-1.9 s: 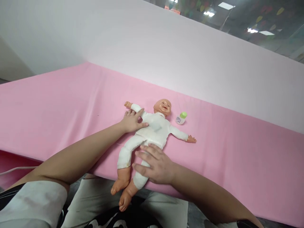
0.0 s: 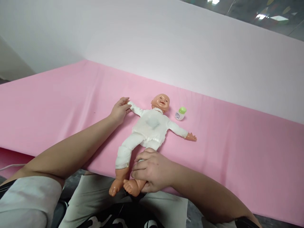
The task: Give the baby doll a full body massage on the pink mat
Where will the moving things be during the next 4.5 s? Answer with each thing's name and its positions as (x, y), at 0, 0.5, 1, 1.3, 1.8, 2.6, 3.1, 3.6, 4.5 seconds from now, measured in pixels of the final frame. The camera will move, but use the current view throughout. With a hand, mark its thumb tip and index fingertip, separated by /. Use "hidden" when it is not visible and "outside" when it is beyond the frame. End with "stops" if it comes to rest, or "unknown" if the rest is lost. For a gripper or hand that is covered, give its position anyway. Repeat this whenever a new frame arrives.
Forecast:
left hand: (131, 105)/(130, 98) (147, 127)/(154, 119) (139, 111)/(140, 101) (131, 107)/(123, 94) (147, 125)/(151, 107) (129, 99)/(128, 101) (147, 117)/(149, 110) (141, 110)/(143, 103) (146, 118)/(150, 111)
right hand: (137, 186)/(131, 177) (152, 143)/(151, 135) (141, 173)/(147, 156) (130, 200)/(137, 180) (141, 166)/(144, 150) (135, 209)/(137, 180) (141, 175)/(142, 155) (142, 160)/(145, 145) (147, 155)/(152, 139)

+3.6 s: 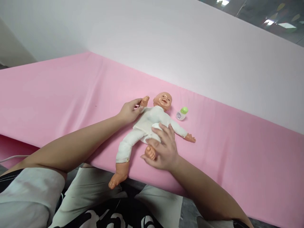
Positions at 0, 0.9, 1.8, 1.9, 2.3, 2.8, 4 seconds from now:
left hand: (143, 107)/(145, 101) (148, 116)/(152, 109) unknown
right hand: (142, 157)/(146, 143) (147, 153)/(153, 137) (130, 202)/(133, 177) (131, 201)/(133, 175) (153, 140)/(157, 125) (134, 201)/(139, 171) (137, 187)/(138, 163)

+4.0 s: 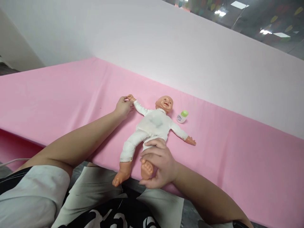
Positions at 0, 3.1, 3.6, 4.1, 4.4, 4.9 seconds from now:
baby doll with white cloth body: (156, 127) (151, 123) (152, 121) (156, 119) (158, 117) (162, 116)
right hand: (139, 186)/(140, 162) (159, 139)/(172, 119) (159, 136)/(169, 119) (162, 131)/(167, 118) (164, 129)/(168, 121) (158, 132)/(167, 118)

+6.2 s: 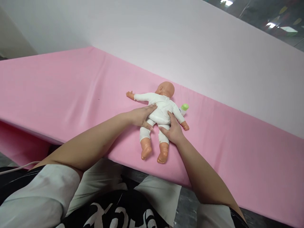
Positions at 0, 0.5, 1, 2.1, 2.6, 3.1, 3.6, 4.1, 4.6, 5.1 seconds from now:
baby doll with white cloth body: (161, 110) (160, 110) (160, 109) (158, 115) (156, 117) (156, 118) (155, 121) stops
left hand: (153, 129)/(157, 105) (163, 125)/(165, 110) (159, 118)/(159, 112) (157, 120)/(155, 121) (156, 124)/(154, 123) (159, 122)/(159, 120) (161, 120)/(162, 118) (161, 122)/(164, 113) (161, 122)/(163, 110) (159, 115)/(158, 107)
right hand: (161, 127)/(168, 111) (161, 126)/(169, 108) (163, 123)/(163, 118) (164, 124)/(160, 125) (162, 127)/(159, 124) (163, 125)/(160, 120) (164, 123)/(164, 119) (163, 124)/(163, 115) (162, 124)/(164, 113) (163, 123)/(165, 113)

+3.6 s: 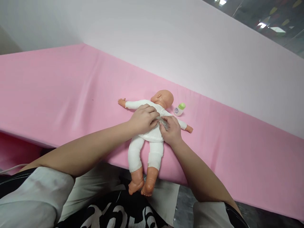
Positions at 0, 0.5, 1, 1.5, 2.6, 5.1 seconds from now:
baby doll with white cloth body: (152, 121) (152, 121) (152, 121) (151, 121) (160, 129) (160, 130)
left hand: (158, 120)/(158, 118) (158, 122)/(160, 113) (158, 122)/(159, 109) (155, 115)/(155, 106) (163, 138)/(172, 126) (158, 128)/(163, 120)
right hand: (161, 123)/(160, 118) (160, 123)/(160, 114) (159, 124)/(161, 112) (160, 123)/(161, 112) unknown

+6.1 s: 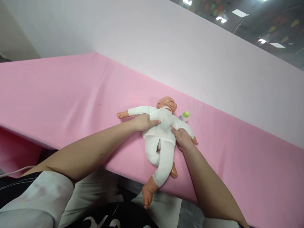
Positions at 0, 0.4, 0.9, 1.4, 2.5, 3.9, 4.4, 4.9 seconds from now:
baby doll with white cloth body: (161, 125) (161, 127) (161, 125) (164, 117) (164, 117) (157, 128) stops
left hand: (161, 122)/(153, 124) (159, 123)/(147, 125) (152, 127)/(151, 128) (154, 135)/(160, 116) (155, 129)/(157, 125) (168, 94)/(161, 94) (167, 102)/(164, 97) (163, 100)/(163, 97)
right hand: (170, 127)/(170, 131) (170, 126)/(176, 136) (173, 129)/(169, 126) unknown

